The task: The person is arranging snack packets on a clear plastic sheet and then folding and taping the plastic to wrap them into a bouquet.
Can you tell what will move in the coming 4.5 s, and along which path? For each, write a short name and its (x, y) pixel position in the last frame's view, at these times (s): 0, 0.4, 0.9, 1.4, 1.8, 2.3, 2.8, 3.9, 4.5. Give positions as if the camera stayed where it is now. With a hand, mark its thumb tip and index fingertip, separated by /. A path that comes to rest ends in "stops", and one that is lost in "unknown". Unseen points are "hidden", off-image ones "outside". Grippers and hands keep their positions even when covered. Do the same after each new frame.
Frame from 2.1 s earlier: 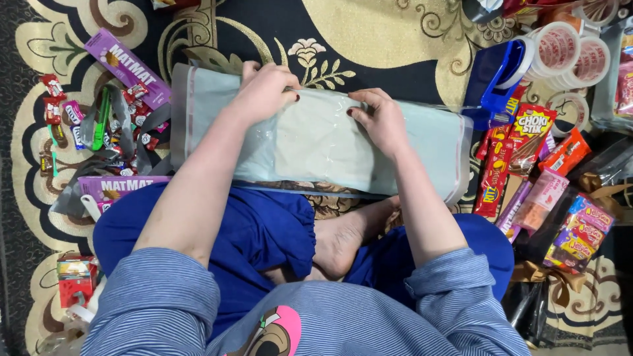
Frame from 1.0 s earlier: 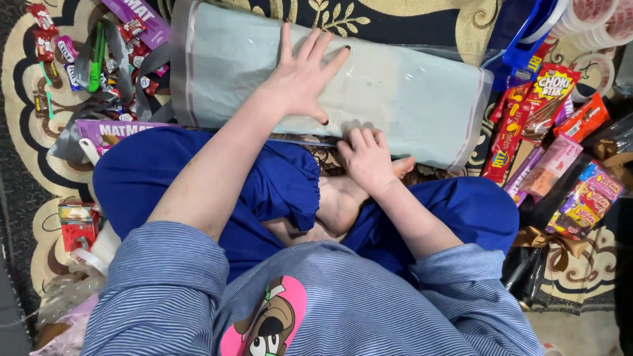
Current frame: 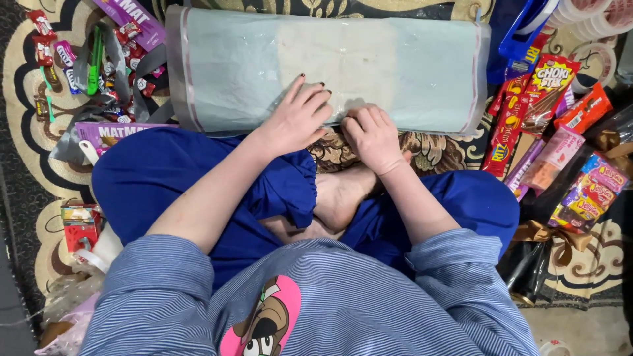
left hand: (326, 129)/(327, 111) (325, 113)/(323, 113) (328, 113)/(324, 117) (329, 111)/(328, 116) stops
right hand: (343, 119)/(348, 121) (342, 115)/(345, 117) (340, 118)/(346, 117) (346, 114)/(350, 117) (348, 116)/(351, 118) (538, 58)/(532, 59) (535, 75)/(533, 80) (347, 128)/(346, 128) (339, 126)/(336, 127)

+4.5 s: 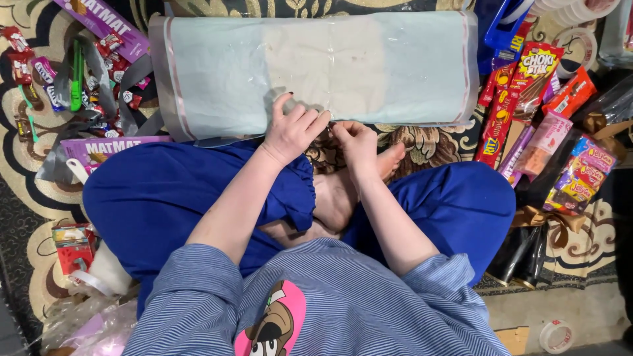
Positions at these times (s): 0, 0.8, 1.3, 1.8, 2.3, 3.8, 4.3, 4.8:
left hand: (324, 111)/(325, 113) (325, 109)/(326, 115) (332, 105)/(323, 106) (320, 13)/outside (327, 32)/(332, 22) (329, 35)/(334, 29) (328, 37)/(334, 33) (328, 33)/(334, 28)
right hand: (334, 128)/(332, 129) (333, 130)/(339, 127) (337, 119)/(337, 129) (408, 1)/outside (425, 40)/(420, 31) (515, 35)/(520, 38) (501, 64)/(504, 68) (484, 16)/(473, 13)

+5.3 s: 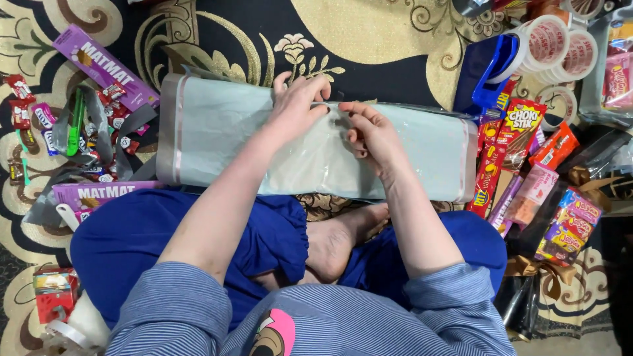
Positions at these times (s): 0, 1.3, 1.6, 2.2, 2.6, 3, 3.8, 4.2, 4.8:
pale blue plastic-wrapped snack bundle: (316, 146) (318, 144) (318, 144) (316, 145) (313, 141) (303, 111) (294, 88) (297, 108) (299, 107)
left hand: (323, 108)/(324, 99) (328, 104)/(337, 114) (327, 105)/(336, 114) (338, 144)/(341, 135) (316, 190)/(323, 187) (321, 175)/(314, 164) (283, 143)/(270, 132) (257, 149)/(246, 128) (338, 177)/(328, 174)
right hand: (354, 116)/(343, 107) (346, 98)/(348, 96) (346, 99)/(347, 102) (343, 105)/(341, 98) (433, 150)/(427, 137) (415, 136)/(412, 121) (372, 150)/(365, 134) (358, 182)/(357, 172) (350, 184)/(340, 173)

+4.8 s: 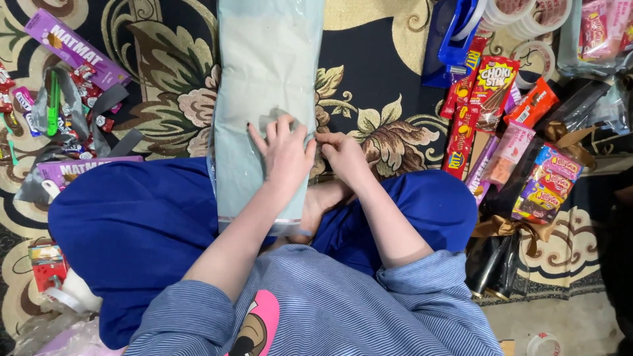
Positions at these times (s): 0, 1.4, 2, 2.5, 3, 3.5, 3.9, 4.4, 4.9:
pale blue plastic-wrapped snack bundle: (267, 71) (265, 73) (266, 71) (266, 71) (267, 72) (267, 72) (268, 73) (271, 57) (248, 68)
left hand: (312, 141)/(302, 139) (309, 144)/(262, 91) (309, 140)/(265, 90) (309, 139)/(264, 90) (309, 140)/(265, 91) (309, 138)/(264, 90) (309, 137)/(266, 92) (277, 135)/(263, 75) (304, 100)/(300, 76)
right hand: (325, 149)/(315, 139) (476, 62)/(474, 60) (472, 60)/(473, 60) (475, 69)/(479, 72) (411, 87)/(409, 83) (318, 128)/(313, 121) (309, 132)/(315, 126) (323, 120)/(330, 114) (460, 64)/(468, 60)

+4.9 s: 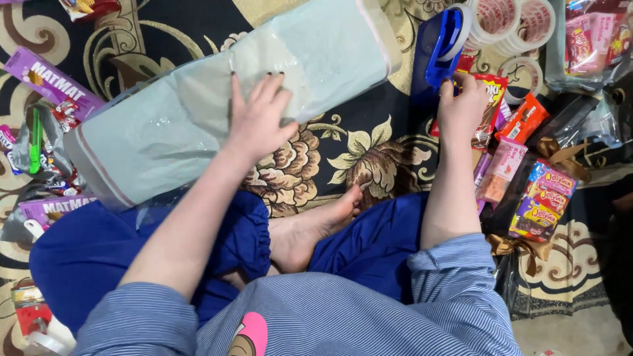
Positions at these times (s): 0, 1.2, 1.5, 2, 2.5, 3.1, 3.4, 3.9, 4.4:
pale blue plastic-wrapped snack bundle: (237, 94) (231, 97) (235, 98) (238, 96) (236, 96) (245, 83) (241, 83) (237, 94) (240, 111)
left hand: (294, 122)/(289, 100) (321, 109)/(316, 108) (324, 112)/(319, 106) (317, 111)/(317, 105) (315, 112)/(319, 102) (293, 148)/(305, 137) (293, 71)/(297, 46) (305, 84)/(304, 65) (305, 83)/(303, 60)
right hand: (445, 83)/(452, 79) (437, 114)/(437, 111) (345, 116)/(343, 109) (327, 114)/(327, 110) (329, 122)/(339, 126) (463, 84)/(464, 82) (470, 88)/(466, 98) (463, 106)/(457, 111) (437, 126)/(435, 128)

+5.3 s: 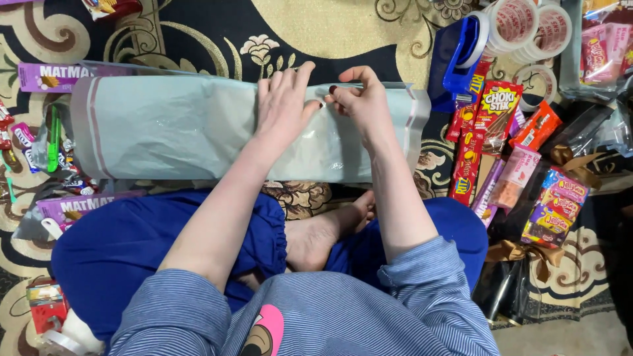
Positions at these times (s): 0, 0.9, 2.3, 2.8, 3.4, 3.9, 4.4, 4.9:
pale blue plastic-wrapped snack bundle: (255, 129) (255, 127) (258, 129) (257, 129) (257, 131) (273, 137) (292, 131) (298, 125)
left hand: (316, 103)/(310, 64) (313, 100)/(327, 73) (317, 96)/(318, 81) (312, 91)/(316, 83) (317, 135)/(311, 83) (298, 181)/(320, 157) (269, 114)/(276, 102) (245, 82)/(249, 70)
right hand: (335, 92)/(343, 80) (325, 102)/(332, 97) (335, 104)/(334, 114) (328, 106)/(326, 114) (460, 86)/(470, 82) (486, 97)/(489, 106) (486, 115)/(483, 114) (294, 73)/(290, 75)

